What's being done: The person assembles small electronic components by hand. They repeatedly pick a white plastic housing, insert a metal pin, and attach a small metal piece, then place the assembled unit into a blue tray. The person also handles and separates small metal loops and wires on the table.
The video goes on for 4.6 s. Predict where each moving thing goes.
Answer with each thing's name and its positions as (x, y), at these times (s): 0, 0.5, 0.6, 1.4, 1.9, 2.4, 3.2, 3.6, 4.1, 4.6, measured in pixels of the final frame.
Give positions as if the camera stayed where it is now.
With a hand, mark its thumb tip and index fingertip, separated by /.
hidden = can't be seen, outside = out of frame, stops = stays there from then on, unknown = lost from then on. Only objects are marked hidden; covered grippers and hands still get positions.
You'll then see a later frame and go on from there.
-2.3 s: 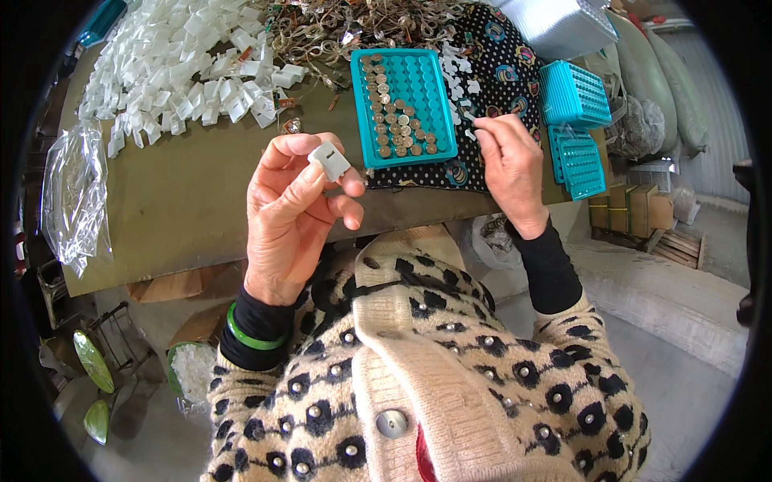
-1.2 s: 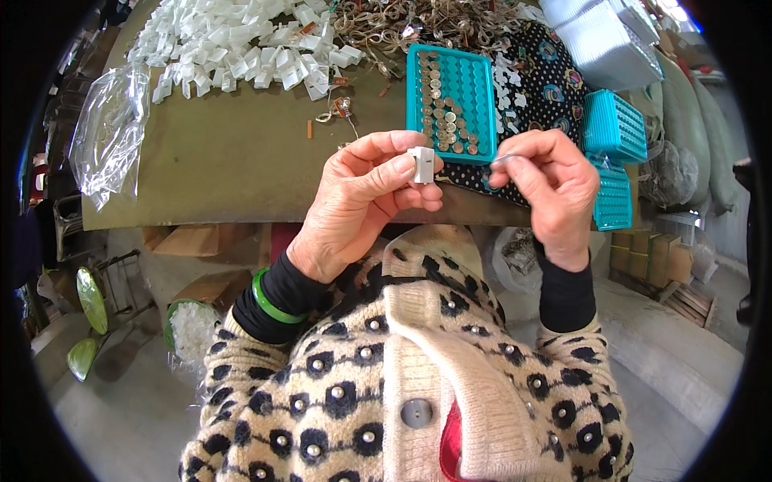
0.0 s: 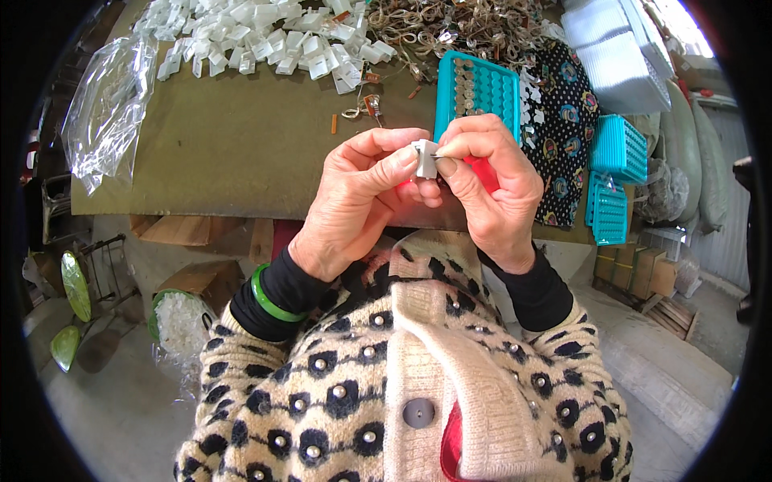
white plastic housing: (425, 159) (428, 152) (431, 157) (421, 173) (321, 154) (336, 160) (331, 147) (328, 140) (346, 154) (367, 171)
small wired circuit component: (373, 105) (373, 105) (373, 105) (373, 105) (373, 105) (374, 105) (358, 101) (372, 116) (391, 127) (400, 133)
left hand: (406, 152)/(422, 134) (408, 145)/(423, 134) (411, 147)/(425, 136) (408, 165)/(415, 148) (293, 135)/(324, 128) (324, 141)/(342, 126) (329, 108)/(346, 99) (365, 134)/(362, 108) (383, 139)/(379, 124) (366, 128)/(378, 138)
right hand: (442, 161)/(450, 156) (455, 157)/(456, 152) (458, 153)/(460, 149) (440, 169)/(439, 166) (385, 115)/(393, 110) (395, 109)/(396, 108) (384, 106)/(385, 98) (388, 118)/(382, 107) (402, 134)/(399, 114) (414, 149)/(418, 141)

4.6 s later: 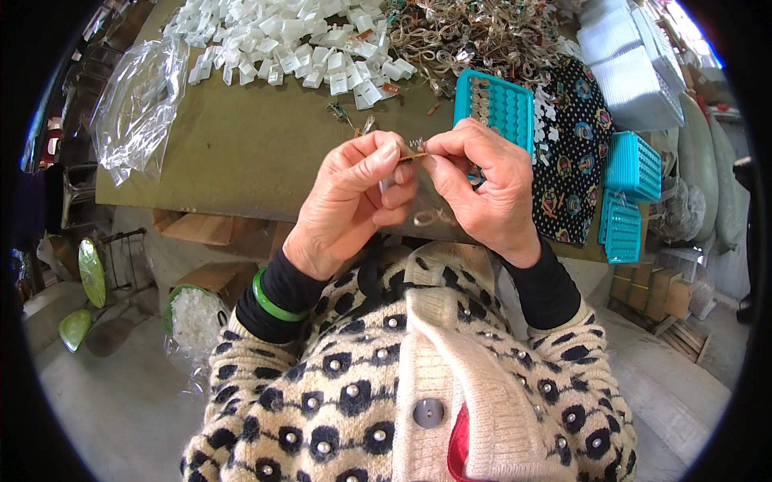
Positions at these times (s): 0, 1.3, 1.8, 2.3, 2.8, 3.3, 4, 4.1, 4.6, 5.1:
white plastic housing: (386, 182) hidden hidden hidden (268, 203) (354, 257) (388, 262) (390, 260) (405, 253) (400, 258)
small wired circuit component: (417, 148) (378, 168) (369, 188) (401, 206) (503, 247) (490, 255) (460, 254) (459, 258) (462, 252) (445, 258)
white hinged plastic housing: hidden hidden hidden hidden (279, 153) (373, 205) (417, 242) (418, 240) (435, 233) (432, 232)
left hand: (386, 143)/(398, 152) (287, 79)/(274, 77) (291, 83)/(284, 77) (258, 100)/(249, 99) (272, 174)/(279, 139) (360, 234)/(369, 190) (410, 271)/(407, 233) (412, 268)/(409, 234) (434, 261)/(422, 235) (433, 259)/(425, 237)
right hand: (431, 163)/(435, 156) (392, 179)/(391, 169) (386, 196)/(380, 189) (413, 210)/(409, 205) (511, 243)/(509, 230) (499, 250)/(501, 240) (467, 250)/(477, 247) (465, 252)/(474, 246) (472, 246)/(471, 245) (458, 258)/(458, 258)

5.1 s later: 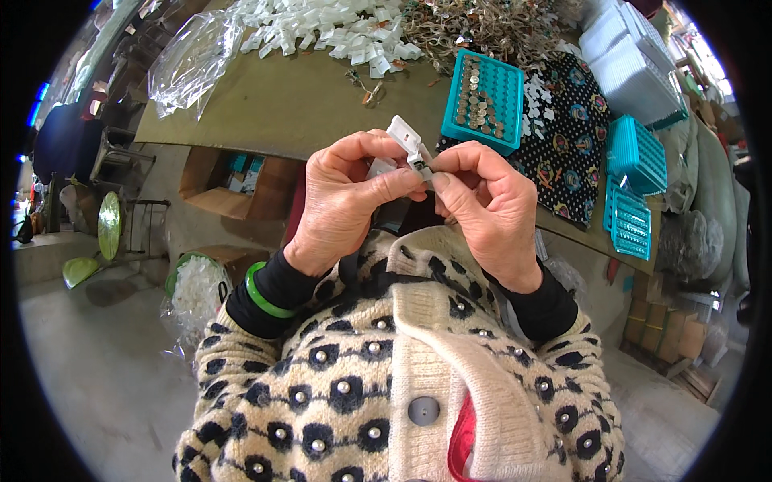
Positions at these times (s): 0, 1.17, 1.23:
white plastic housing: (380, 170) (378, 188) (378, 186)
small wired circuit component: (419, 164) (411, 150) (411, 149)
white hinged plastic housing: (411, 148) (398, 140) (397, 139)
left hand: (412, 176)/(405, 153) (398, 156)/(390, 155) (395, 154)/(389, 153)
right hand: (435, 177)/(435, 177) (434, 160)/(443, 166) (430, 156)/(441, 165)

